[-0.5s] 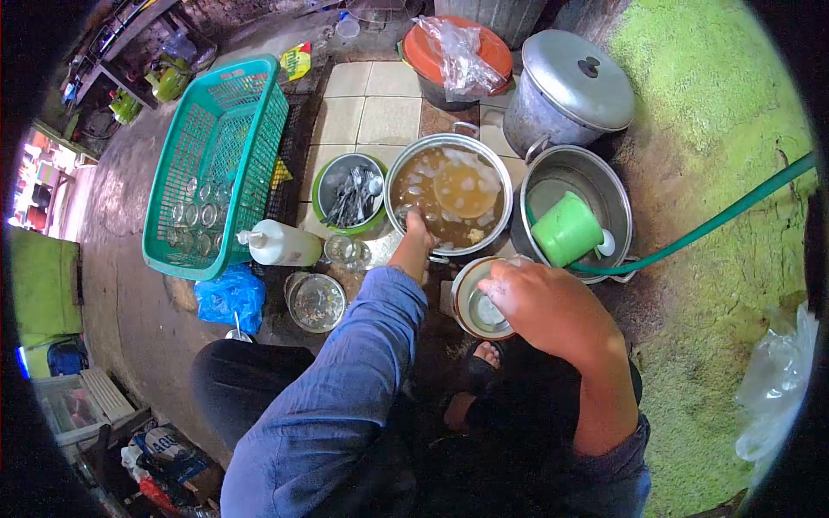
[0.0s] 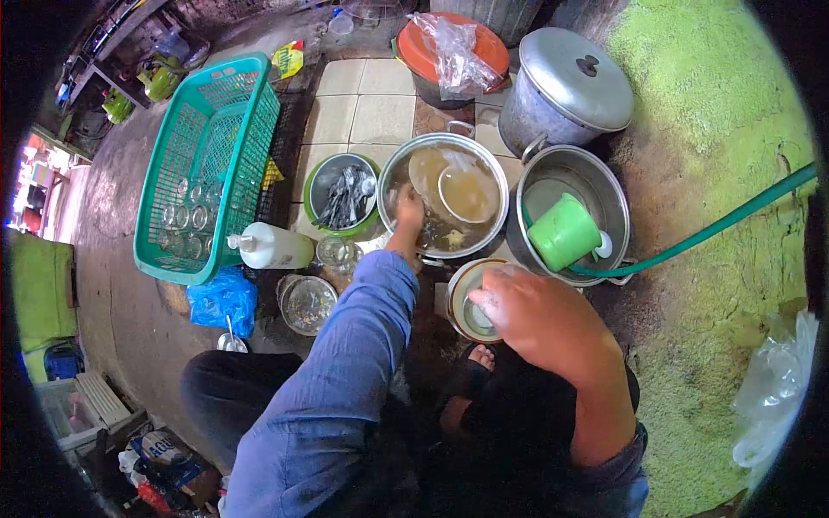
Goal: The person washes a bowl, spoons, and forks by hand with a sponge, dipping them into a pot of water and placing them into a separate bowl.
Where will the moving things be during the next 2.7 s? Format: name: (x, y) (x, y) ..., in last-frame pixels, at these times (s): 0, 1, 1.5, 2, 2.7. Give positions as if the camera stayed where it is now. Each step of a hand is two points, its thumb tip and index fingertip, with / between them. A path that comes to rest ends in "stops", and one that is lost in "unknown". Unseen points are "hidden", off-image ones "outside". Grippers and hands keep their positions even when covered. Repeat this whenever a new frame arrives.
metal spoons and forks: hidden hidden (445, 221) (456, 181) (352, 248)
soapy sponge: (481, 311) (481, 310) (506, 296) (489, 203) (384, 314)
left hand: (416, 194)/(416, 182) (445, 242)/(453, 239) (449, 226)/(451, 227) (454, 155)/(473, 155) (357, 237)/(387, 240)
right hand: (485, 298)/(500, 294) (486, 310)/(502, 301) (502, 299)/(519, 290) (477, 214)/(501, 176) (373, 293)/(359, 285)

